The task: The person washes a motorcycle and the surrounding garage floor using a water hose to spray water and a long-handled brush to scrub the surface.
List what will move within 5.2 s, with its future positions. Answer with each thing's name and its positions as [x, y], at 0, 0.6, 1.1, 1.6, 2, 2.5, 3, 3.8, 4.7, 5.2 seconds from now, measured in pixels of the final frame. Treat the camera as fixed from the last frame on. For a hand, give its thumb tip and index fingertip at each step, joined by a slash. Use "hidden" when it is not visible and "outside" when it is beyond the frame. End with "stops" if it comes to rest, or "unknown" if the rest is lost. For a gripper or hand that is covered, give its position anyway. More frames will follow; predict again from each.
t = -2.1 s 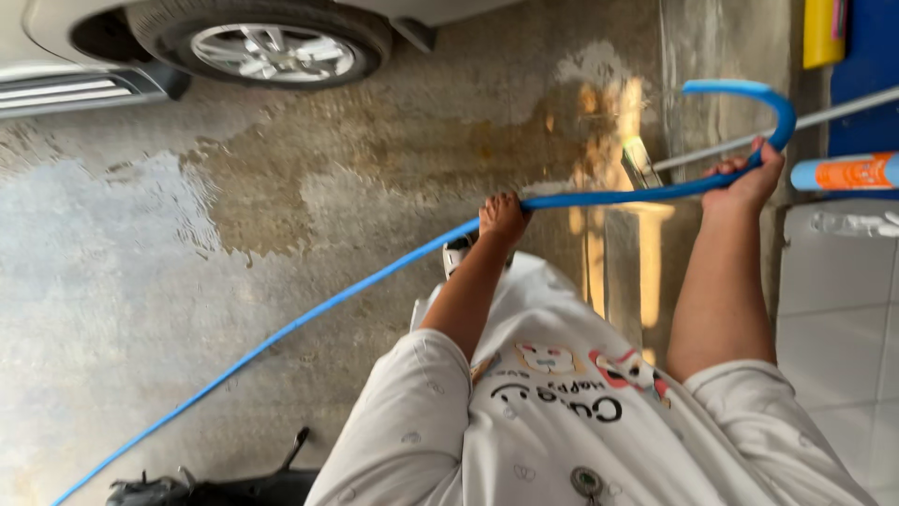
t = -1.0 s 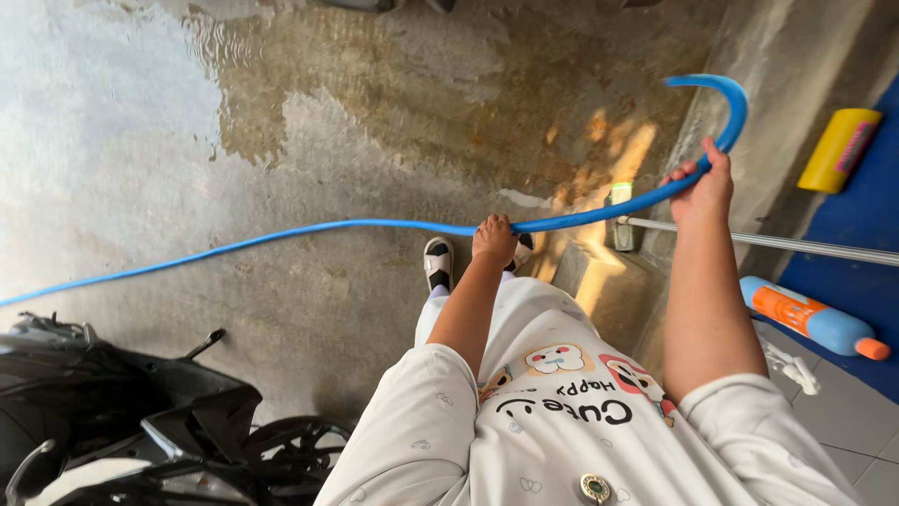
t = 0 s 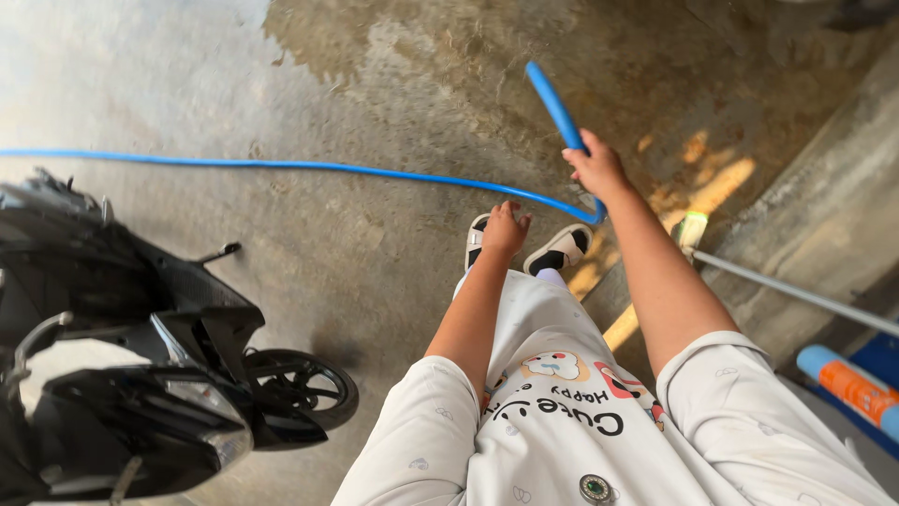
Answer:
blue water hose: [492, 187] [456, 188] stops
long-handled scrub brush with green bristles: [787, 288] [787, 288] [787, 288] [840, 299] [872, 271] [800, 268] [676, 283] [603, 191] [629, 187] [701, 212]
left hand: [528, 218]/[515, 208] [509, 201]/[497, 192] [648, 222]/[642, 203] [796, 303]/[788, 282] outside outside [789, 371]/[796, 366] [670, 238]/[665, 227] [677, 225]/[670, 214] [772, 277]/[757, 259]
right hand: [566, 151]/[571, 130] [560, 128]/[567, 107] [837, 274]/[840, 265] outside outside outside outside [702, 340]/[710, 354] [701, 325]/[704, 332] [811, 371]/[799, 379]

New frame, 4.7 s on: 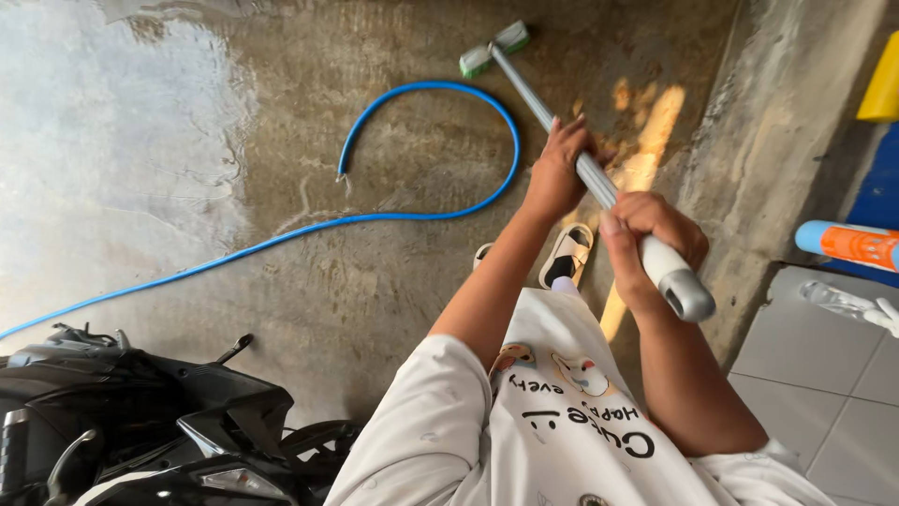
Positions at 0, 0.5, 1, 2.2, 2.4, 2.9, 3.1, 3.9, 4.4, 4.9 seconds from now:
long-handled scrub brush with green bristles: [569, 148] [668, 140] [763, 104] [860, 172] [800, 160] [479, 230] [397, 263] [356, 276] [335, 247] [287, 315]
left hand: [596, 151]/[585, 143] [698, 162]/[679, 152] [764, 132]/[747, 124] [870, 202]/[842, 192] [845, 177]/[812, 171] [514, 223]/[515, 219] [442, 238]/[432, 243] [407, 226]/[403, 236] [384, 197]/[380, 208] [331, 261]/[327, 272]
right hand: [609, 207]/[616, 213] [726, 210]/[724, 224] [823, 178]/[826, 181] outside outside [573, 256]/[572, 256] [453, 298]/[461, 293] [386, 284]/[394, 285] [368, 254]/[375, 252] [312, 328]/[324, 324]

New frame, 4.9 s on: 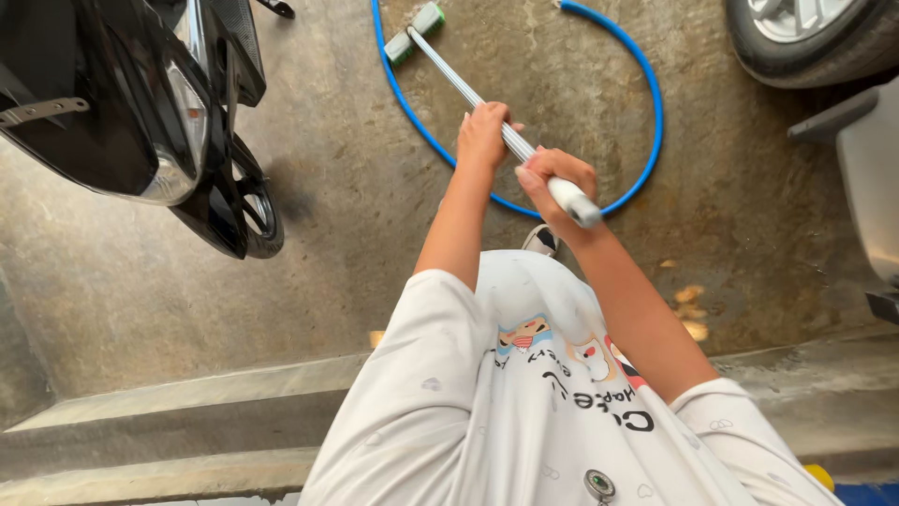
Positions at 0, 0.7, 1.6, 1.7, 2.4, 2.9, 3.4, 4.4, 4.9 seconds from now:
long-handled scrub brush with green bristles: [494, 122] [367, 88] [520, 115] [533, 97] outside outside outside outside outside
left hand: [526, 128]/[510, 128] [413, 94]/[400, 101] [570, 140]/[555, 137] [582, 129]/[566, 126] outside outside outside outside outside
right hand: [529, 175]/[540, 187] [388, 129]/[392, 135] [535, 142]/[537, 161] [543, 134]/[548, 149] outside outside outside outside outside

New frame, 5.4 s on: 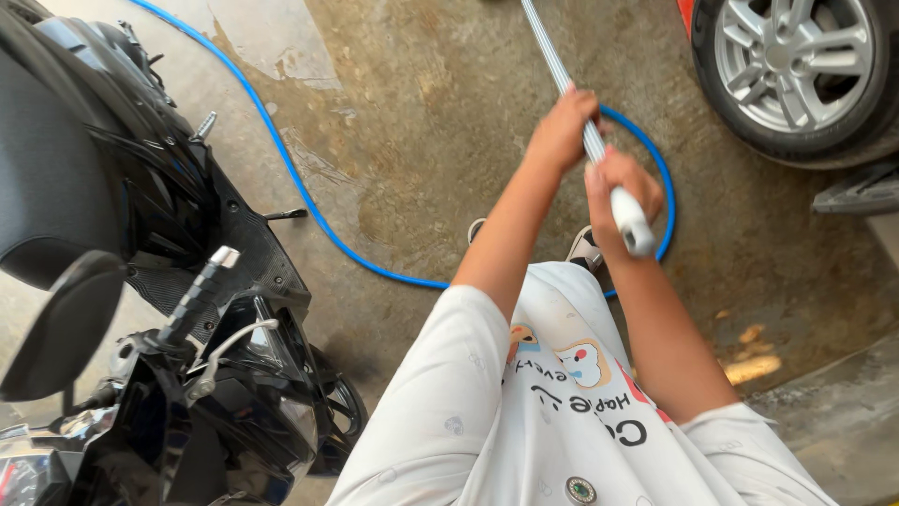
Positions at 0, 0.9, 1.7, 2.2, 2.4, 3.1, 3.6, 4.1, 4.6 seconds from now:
blue water hose: [407, 278] [407, 278] [459, 272] [487, 258] [494, 271] [397, 312] [375, 330] [401, 315] [419, 307]
long-handled scrub brush with green bristles: [577, 110] [581, 153] [558, 126] [539, 140] [534, 164] [421, 190] [364, 170] [352, 156] [327, 170]
left hand: [613, 131]/[594, 127] [615, 208]/[605, 200] [589, 160]/[587, 156] [580, 190]/[574, 184] [582, 213]/[574, 203] [468, 200]/[454, 203] [410, 174]/[396, 165] [376, 161]/[370, 157] [341, 169]/[334, 167]
right hand: [595, 172]/[606, 179] [648, 202]/[649, 191] [614, 153]/[624, 138] [626, 157]/[635, 152] [635, 159]/[642, 153] [507, 171]/[516, 161] [417, 152]/[408, 140] [363, 132]/[353, 126] [320, 155]/[312, 151]

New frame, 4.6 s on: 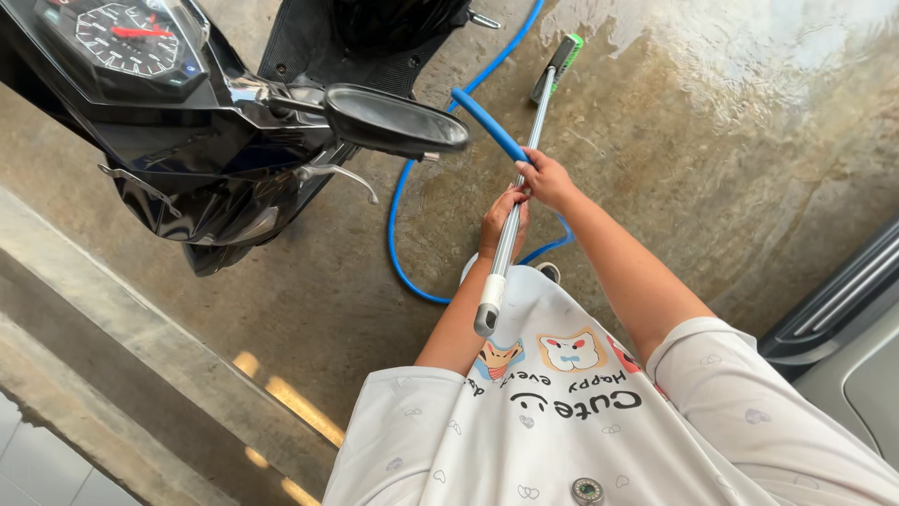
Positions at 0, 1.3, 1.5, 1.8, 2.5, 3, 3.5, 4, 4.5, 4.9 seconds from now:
blue water hose: [414, 290] [427, 215] [439, 200] [459, 180] [501, 131] [589, 50] [655, 71] [667, 93] [624, 53] [596, 42]
long-handled scrub brush with green bristles: [521, 190] [583, 32] [614, 16] outside outside [815, 84] [845, 163] [869, 215] [840, 55] [821, 13]
left hand: [526, 202]/[525, 195] [596, 41]/[600, 33] [630, 32]/[633, 22] [694, 10]/[697, 0] [772, 8]/outside [854, 104]/[858, 83] [866, 181]/[857, 179] [874, 234]/[859, 226] [856, 55]/[828, 66] [838, 18]/[817, 28]
right hand: [519, 163]/[517, 152] outside outside outside [815, 20]/[813, 18] [872, 166]/[872, 166] [821, 301]/[818, 300] [804, 349]/[802, 349] [878, 235]/[875, 233] [894, 195]/[886, 195]

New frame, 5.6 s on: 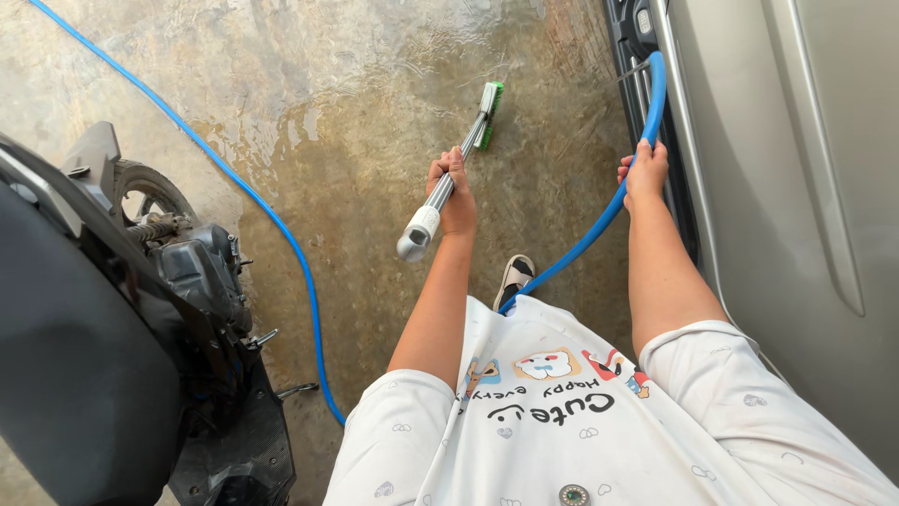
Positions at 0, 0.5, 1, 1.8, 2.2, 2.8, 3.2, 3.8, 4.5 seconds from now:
blue water hose: [332, 405] [315, 362] [315, 318] [386, 249] [396, 254] [365, 264] [336, 286] [323, 283] [333, 221]
long-handled scrub brush with green bristles: [457, 164] [430, 87] [418, 6] outside outside [335, 44] [262, 96] [241, 81] outside
left hand: [456, 154]/[459, 173] [429, 61]/[438, 80] outside/[420, 9] outside outside [298, 43]/[318, 49] [228, 98]/[251, 100] [209, 79]/[232, 82] outside
right hand: [644, 141]/[640, 139] [617, 38]/[614, 37] outside outside outside outside [287, 22]/[286, 22] [236, 5]/[236, 5] outside

